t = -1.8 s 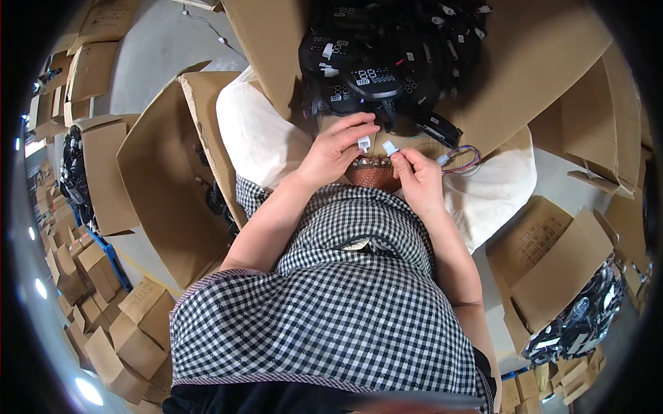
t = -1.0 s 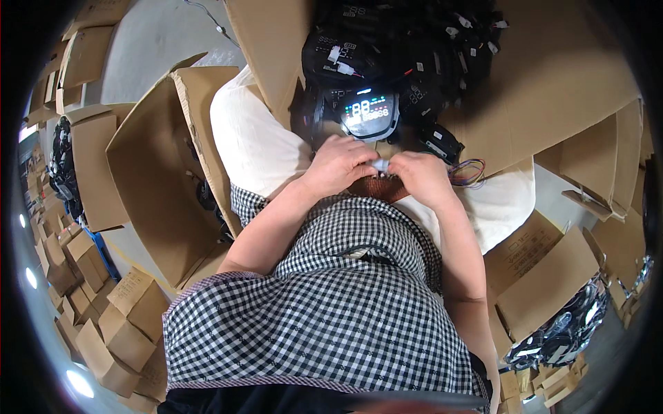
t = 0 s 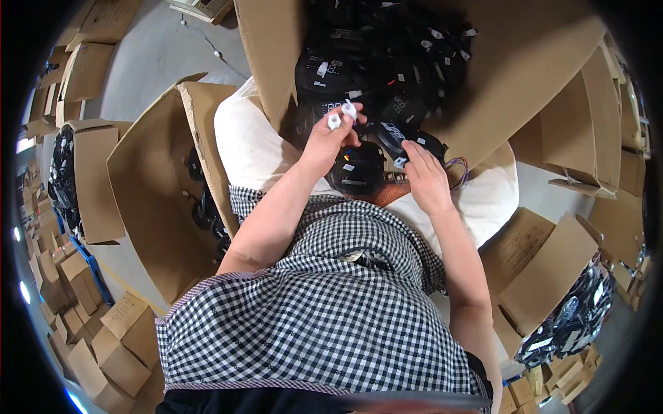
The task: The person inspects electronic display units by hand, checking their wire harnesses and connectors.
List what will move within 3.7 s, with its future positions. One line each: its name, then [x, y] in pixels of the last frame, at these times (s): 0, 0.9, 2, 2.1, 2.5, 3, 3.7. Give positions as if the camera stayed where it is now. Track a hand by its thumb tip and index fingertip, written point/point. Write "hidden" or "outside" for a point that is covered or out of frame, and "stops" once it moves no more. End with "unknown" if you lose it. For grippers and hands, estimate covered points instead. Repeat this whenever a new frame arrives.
white test plug with coloured wires: [401, 161] [365, 208] hidden hidden [387, 167] [374, 180] [449, 130]
black display unit: [355, 169] [350, 174] [359, 192] [358, 191] [364, 184] [360, 198] [352, 167]
black display unit: [390, 138] [377, 151] [359, 125] [361, 125] [354, 131] [341, 134] [327, 112]
black display unit: [401, 109] [401, 109] [399, 132] [400, 134] [398, 134] [398, 133] [372, 124]
left hand: [351, 118]/[358, 109] [351, 203]/[357, 198] [373, 165]/[387, 150] [376, 164]/[387, 151] [367, 164]/[376, 155] [357, 179]/[370, 170] [352, 133]/[346, 131]
right hand: [410, 170]/[412, 166] [369, 209]/[373, 215] [374, 171]/[372, 158] [378, 176]/[375, 164] [393, 170]/[389, 181] [377, 182]/[378, 192] [454, 143]/[450, 140]

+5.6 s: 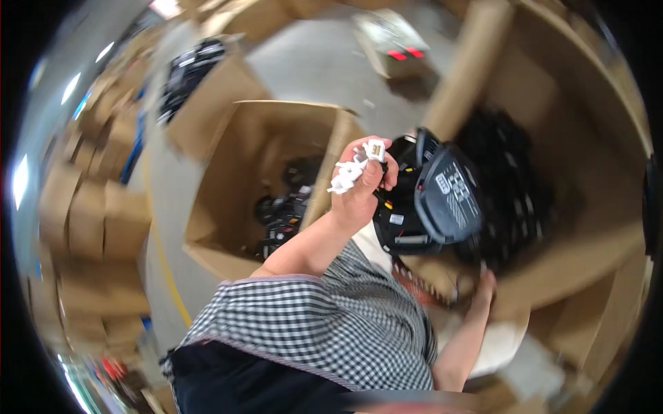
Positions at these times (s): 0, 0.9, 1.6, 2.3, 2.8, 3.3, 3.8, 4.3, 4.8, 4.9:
white test plug with coloured wires: [484, 266] [494, 240] [455, 268] [433, 288] [427, 293] [492, 258] [443, 299] [453, 285] [419, 302] [428, 300]
black display unit: [451, 194] [292, 237] [292, 237] hidden hidden hidden hidden hidden hidden hidden
black display unit: hidden [476, 244] [441, 275] [445, 268] [448, 273] [448, 286] [438, 272] [447, 254] [441, 258] [443, 258]
black display unit: hidden hidden hidden [498, 255] [498, 255] [490, 265] [457, 277] [457, 281] [456, 287] [461, 285]
left hand: [373, 166]/[383, 143] [404, 207]/[410, 202] [439, 260]/[445, 258] [427, 284]/[432, 278] [424, 295]/[429, 287] [436, 290]/[440, 278] [444, 253]/[449, 237] [436, 276]/[437, 276] [418, 297]/[420, 293] [422, 299]/[426, 291]
right hand: [482, 262]/[479, 265] [492, 248]/[491, 244] [463, 274]/[458, 278] [436, 288]/[433, 295] [429, 294]/[423, 303] [493, 265]/[493, 265] [445, 307]/[448, 305] [453, 294]/[453, 295] [424, 308]/[421, 311] [438, 302]/[435, 306]

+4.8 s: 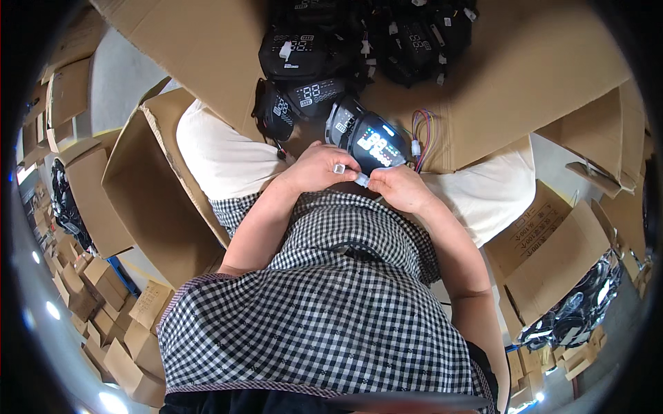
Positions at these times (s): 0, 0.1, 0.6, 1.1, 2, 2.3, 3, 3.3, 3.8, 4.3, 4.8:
white test plug with coloured wires: [364, 180] [369, 171] [363, 40] [376, 145] [363, 156] [356, 174] [351, 182] [349, 175] [343, 176] [424, 100] [440, 48]
black display unit: [344, 122] [344, 122] [359, 127] [344, 117] [338, 120] [330, 124] [330, 125] [326, 120] [324, 121] [337, 122] [354, 115]
black display unit: [377, 145] [378, 141] [384, 135] [357, 115] [356, 126] [354, 130] [354, 132] [347, 131] [347, 133] [361, 131] [377, 112]
black display unit: hidden hidden hidden [374, 103] [375, 131] [376, 141] [376, 146] [372, 145] [371, 145] [379, 146] [389, 130]
left hand: [355, 179]/[355, 171] [359, 178]/[358, 166] [369, 163]/[369, 156] [354, 155]/[374, 132] [350, 162]/[350, 155] [338, 179]/[339, 170] [337, 184]/[340, 177] [336, 175]/[335, 172] [335, 179]/[333, 173] [348, 173]/[346, 162] [364, 152]/[362, 146]
right hand: [372, 183]/[375, 185] [381, 167]/[383, 170] [366, 44]/[367, 49] [377, 166]/[378, 161] [387, 164]/[383, 154] [373, 185]/[374, 176] [365, 187]/[362, 178] [368, 182]/[365, 172] [361, 184]/[359, 174] [428, 109]/[429, 110] [440, 53]/[438, 53]

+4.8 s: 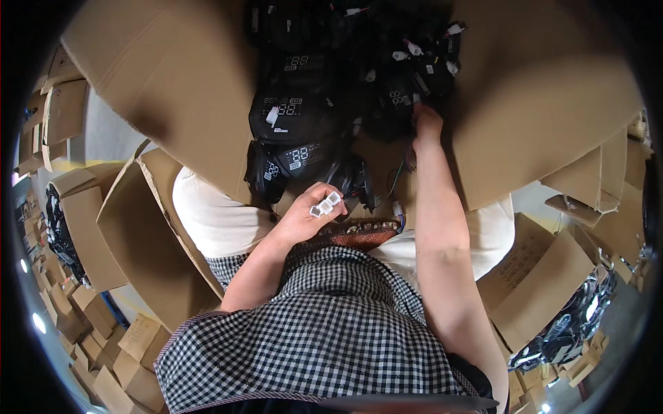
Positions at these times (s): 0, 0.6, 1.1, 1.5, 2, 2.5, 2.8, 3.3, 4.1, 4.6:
white test plug with coloured wires: [416, 99] [398, 181] [363, 175] [345, 195] [344, 204] [354, 199] [344, 219] [340, 230] [366, 199] [365, 221]
black display unit: [334, 174] [320, 196] [126, 228] hidden hidden hidden hidden hidden hidden hidden
black display unit: [350, 176] [335, 192] [139, 223] hidden hidden hidden hidden hidden hidden hidden
black display unit: [365, 186] [348, 194] [132, 203] hidden hidden hidden hidden hidden hidden hidden
black display unit: [397, 103] [383, 185] [369, 157] [344, 174] [330, 196] [330, 187] [331, 193] [327, 195] [322, 190] [317, 196]
black display unit: hidden hidden hidden [370, 146] [370, 146] [370, 146] [370, 146] [370, 146] [358, 173] [350, 188]
left hand: [342, 207]/[340, 201] [317, 183]/[315, 185] [135, 241]/[138, 242] [231, 220]/[226, 211] [334, 210]/[343, 197] [331, 204]/[336, 200] [332, 217]/[337, 212] [332, 232]/[335, 225] [346, 213]/[358, 198] [351, 226]/[360, 214]
right hand: [416, 104]/[415, 104] [401, 189]/[396, 189] [359, 190]/[362, 188] [346, 210]/[349, 206] [346, 219]/[345, 214] [358, 207]/[357, 209] [346, 224]/[348, 230] [348, 228]/[351, 232] [370, 205]/[369, 209] [376, 228]/[380, 229]

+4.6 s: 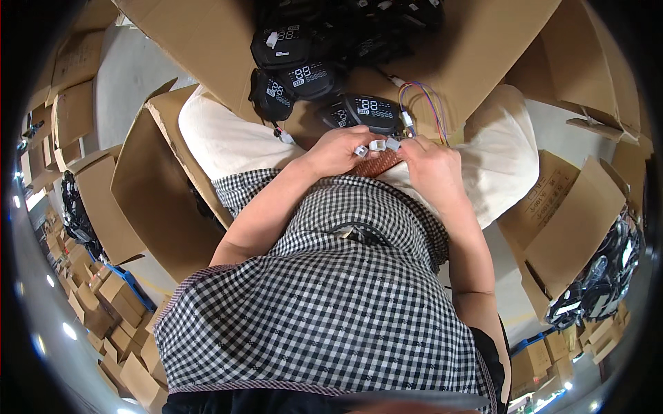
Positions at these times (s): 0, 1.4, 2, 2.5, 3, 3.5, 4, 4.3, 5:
white test plug with coloured wires: [394, 144] [395, 97] [379, 175] [411, 152] [416, 143] [396, 144] [371, 181] [370, 176] [533, 147]
black display unit: [337, 116] [339, 116] [319, 120] [308, 122] [308, 122] [305, 123] [236, 130] [196, 138] [121, 159]
black display unit: [372, 112] [361, 120] [348, 107] [336, 106] [336, 107] [333, 110] [321, 112] [240, 121] [83, 174]
black display unit: hidden [393, 57] [396, 116] [384, 115] [384, 113] [382, 115] [375, 117] [386, 118] [145, 144]
left hand: [377, 154]/[387, 141] [355, 155]/[361, 140] [373, 169]/[386, 148] [363, 150]/[378, 139] [363, 144]/[377, 132] [364, 146]/[376, 133] [334, 142]/[336, 141] [372, 114]/[352, 90] [95, 201]/[92, 192]
right hand: [407, 151]/[411, 153] [396, 98]/[401, 96] [389, 181]/[388, 177] [413, 165]/[415, 159] [419, 153]/[419, 148] [408, 148]/[403, 159] [380, 187]/[383, 191] [378, 184]/[382, 188] [530, 153]/[530, 155]

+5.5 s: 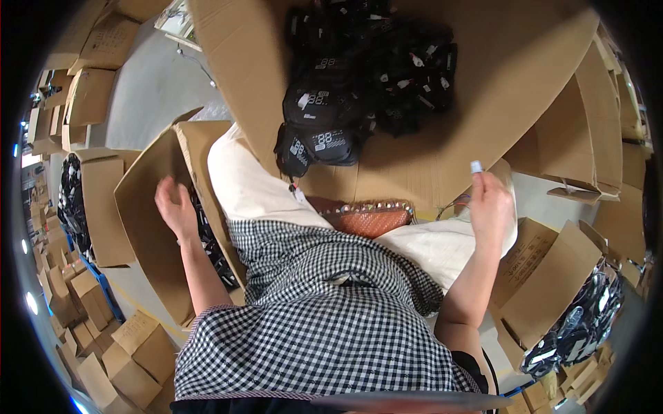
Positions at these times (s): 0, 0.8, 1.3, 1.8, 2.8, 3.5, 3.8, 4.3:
white test plug with coloured wires: [477, 167] [385, 181] [397, 191] [392, 206] [366, 224] [387, 184] [379, 184] [395, 216]
black display unit: hidden [389, 121] [369, 151] [352, 153] [312, 176] [354, 182] [348, 175] [342, 180]
black display unit: hidden hidden hidden [390, 138] [390, 138] [390, 138] [385, 145] [373, 175]
left hand: [186, 187]/[176, 180] [390, 110]/[394, 104] [357, 196]/[370, 181] [362, 210]/[372, 198] [364, 213]/[365, 209] [362, 231]/[367, 217] [356, 209]/[361, 199] [368, 216]/[376, 207]
right hand: [478, 174]/[479, 177] [394, 190]/[399, 193] [403, 197]/[409, 201] [395, 216]/[395, 216] [367, 229]/[363, 233] [396, 186]/[398, 189] [388, 189]/[389, 190] [398, 225]/[393, 231]

